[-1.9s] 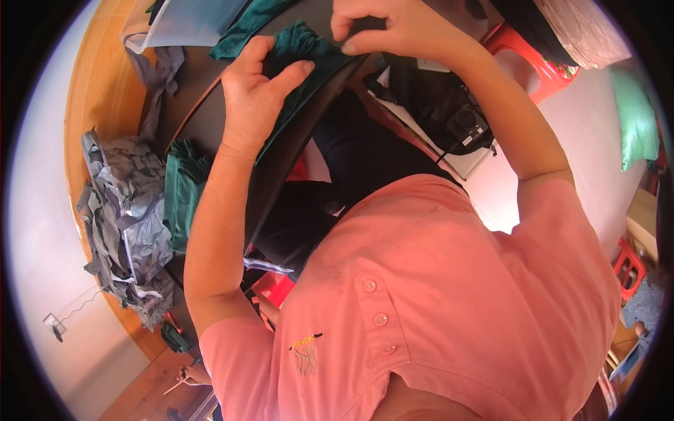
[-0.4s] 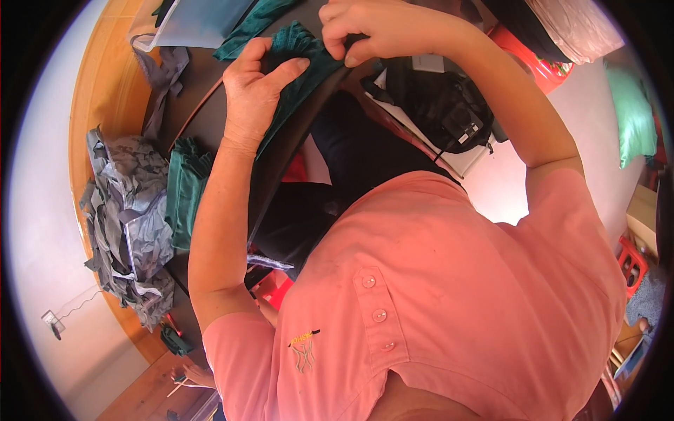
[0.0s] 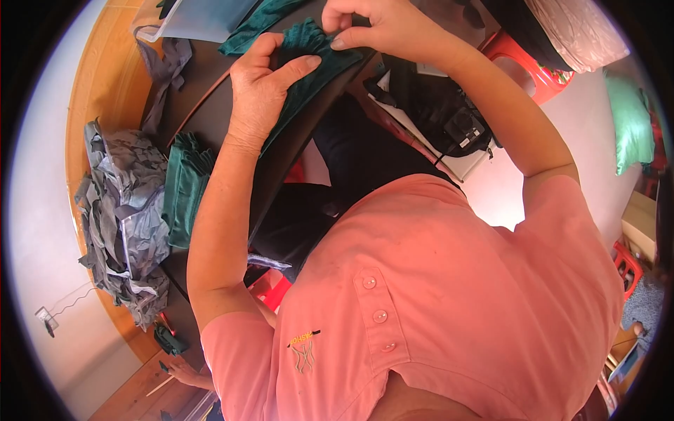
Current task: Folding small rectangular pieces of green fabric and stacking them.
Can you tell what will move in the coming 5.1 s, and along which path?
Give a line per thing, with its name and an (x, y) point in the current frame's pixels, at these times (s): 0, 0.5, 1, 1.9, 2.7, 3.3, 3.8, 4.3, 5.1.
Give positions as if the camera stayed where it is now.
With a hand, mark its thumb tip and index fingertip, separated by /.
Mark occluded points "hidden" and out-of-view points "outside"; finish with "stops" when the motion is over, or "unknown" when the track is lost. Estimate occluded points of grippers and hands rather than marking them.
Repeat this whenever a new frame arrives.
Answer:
left hand: (318, 61)/(298, 51) (317, 60)/(297, 48) (319, 61)/(299, 51) (322, 63)/(305, 46) (321, 54)/(305, 47) (319, 55)/(306, 46) (318, 55)/(304, 48) (314, 47)/(303, 44) (294, 43)/(297, 46)

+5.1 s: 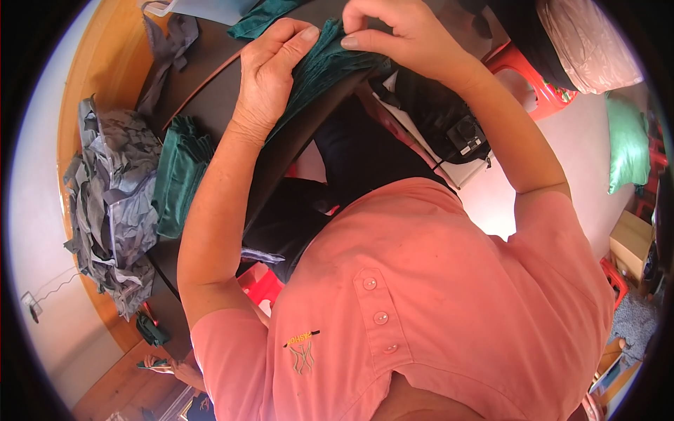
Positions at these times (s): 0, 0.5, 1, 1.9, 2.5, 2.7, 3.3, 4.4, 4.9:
stack of green velvet strips: (319, 74) (320, 75) (316, 72) (301, 84) stops
green velvet strip: (260, 15) (260, 15) (260, 15) outside (242, 3) (230, 18) (212, 268) (261, 53) (282, 48)
left hand: (313, 31)/(315, 35) (315, 38)/(320, 38) (288, 103)/(283, 89) (237, 32)/(230, 47) (218, 7)/(211, 5) (201, 2)/outside (103, 218)/(83, 211) (110, 83)/(138, 83) (221, 81)/(217, 94)
right hand: (350, 46)/(358, 35) (342, 53)/(328, 24) (360, 68)/(350, 56) outside outside outside (91, 175)/(70, 185) (338, 16)/(320, 19) outside

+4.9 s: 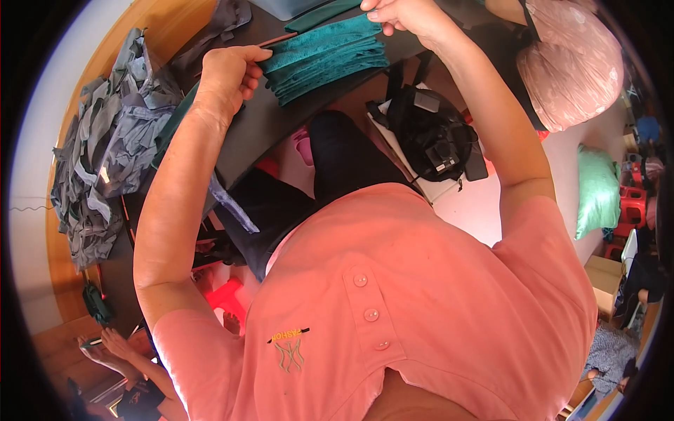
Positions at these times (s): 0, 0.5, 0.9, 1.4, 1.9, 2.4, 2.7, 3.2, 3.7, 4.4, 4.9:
stack of green velvet strips: (330, 71) (330, 71) (331, 69) (329, 73) (330, 72) (328, 79) (267, 92) (169, 111) (175, 110) (183, 112) (187, 109)
green velvet strip: (321, 41) (325, 55) (329, 58) hidden hidden hidden hidden hidden hidden hidden hidden
left hand: (267, 50)/(259, 60) (280, 73)/(271, 79) (289, 81)/(285, 68) (289, 96)/(293, 88) (289, 102)/(287, 85) (291, 105)/(283, 83) (245, 122)/(230, 105) (142, 137)/(137, 134) (157, 132)/(142, 133) (157, 128)/(142, 142) (173, 145)/(167, 128)
right hand: (367, 16)/(366, 12) (369, 42)/(362, 38) (375, 48)/(362, 38) (384, 64)/(364, 54) (375, 67)/(353, 51) (372, 72)/(365, 55) (323, 58)/(318, 56) (193, 75)/(187, 70) (203, 73)/(193, 62) (212, 78)/(209, 70) (208, 81)/(208, 71)

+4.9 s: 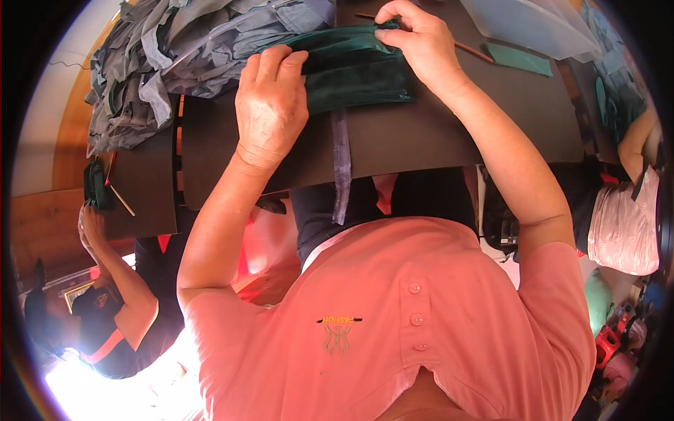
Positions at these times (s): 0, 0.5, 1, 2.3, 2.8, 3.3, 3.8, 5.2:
bundle of dark green velvet strips: hidden hidden hidden (518, 12) (518, 12) (518, 12) (506, 23) (512, 90)
left hand: (299, 75)/(307, 54) (309, 85)/(316, 52) (309, 92)/(307, 53) (380, 167)/(394, 153) (390, 175)/(403, 155) (389, 180)/(405, 157) (391, 178)/(405, 156) (456, 142)/(482, 128)
right hand: (380, 34)/(386, 23) (367, 46)/(368, 27) (365, 88)/(373, 36) outside (491, 6)/outside outside (514, 50)/(483, 7) (520, 123)/(525, 112)

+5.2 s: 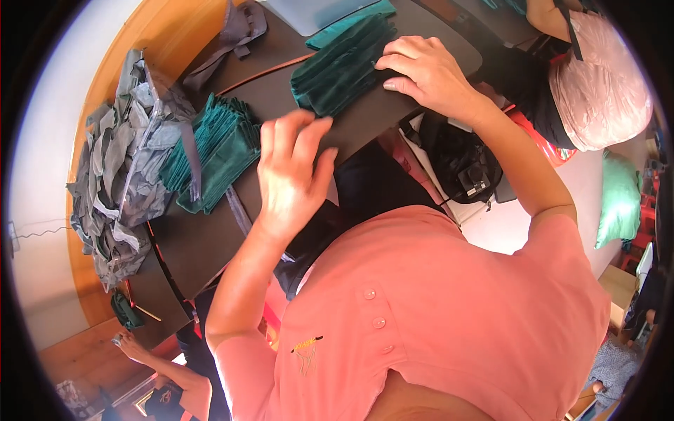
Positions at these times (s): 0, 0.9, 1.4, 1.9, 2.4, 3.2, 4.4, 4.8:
bundle of dark green velvet strips: (342, 65) (351, 52) (345, 56) (338, 59) (336, 42) (343, 63) stops
green velvet strip: hidden hidden hidden hidden (361, 69) (338, 116) (348, 122) (345, 127)
left hand: (323, 152)/(327, 127) (294, 82)/(294, 74) (286, 94)/(306, 81) (290, 106)/(300, 88) (292, 93)/(285, 83) (294, 134)/(296, 142) (291, 156)/(285, 149) (303, 181)/(313, 170)
right hand: (388, 81)/(384, 68) (384, 32)/(386, 30) (392, 53)/(393, 52) (383, 55)/(384, 51) outside (375, 74)/(374, 68) (389, 81)/(390, 70) (391, 102)/(391, 96)

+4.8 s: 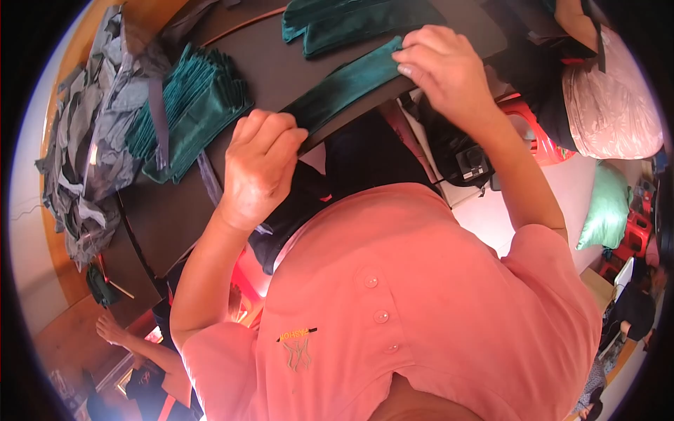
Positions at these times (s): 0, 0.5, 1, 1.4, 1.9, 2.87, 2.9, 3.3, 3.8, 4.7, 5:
bundle of dark green velvet strips: (353, 21) (353, 21) (367, 8) (369, 8) (369, 4) outside outside outside (351, 2) stops
dark green velvet strip: hidden hidden hidden hidden (370, 29) (370, 29) (370, 29) (370, 29) (370, 29) (341, 50) (331, 82)
left hand: (288, 146)/(301, 135) (318, 60)/(324, 41) (319, 40)/(323, 28) (315, 29)/(322, 19) (291, 29)/(308, 19) (294, 36)/(300, 25) (292, 32)/(298, 21) (276, 21)/(285, 6) (299, 64)/(313, 49) (255, 78)/(260, 75) (262, 114)/(270, 112)
right hand: (402, 67)/(403, 60) (423, 23)/(417, 9) (420, 9)/(416, 1) (426, 15)/(423, 4) outside outside outside outside (435, 30)/(431, 20) (414, 6)/(397, 4) (379, 34)/(369, 36)

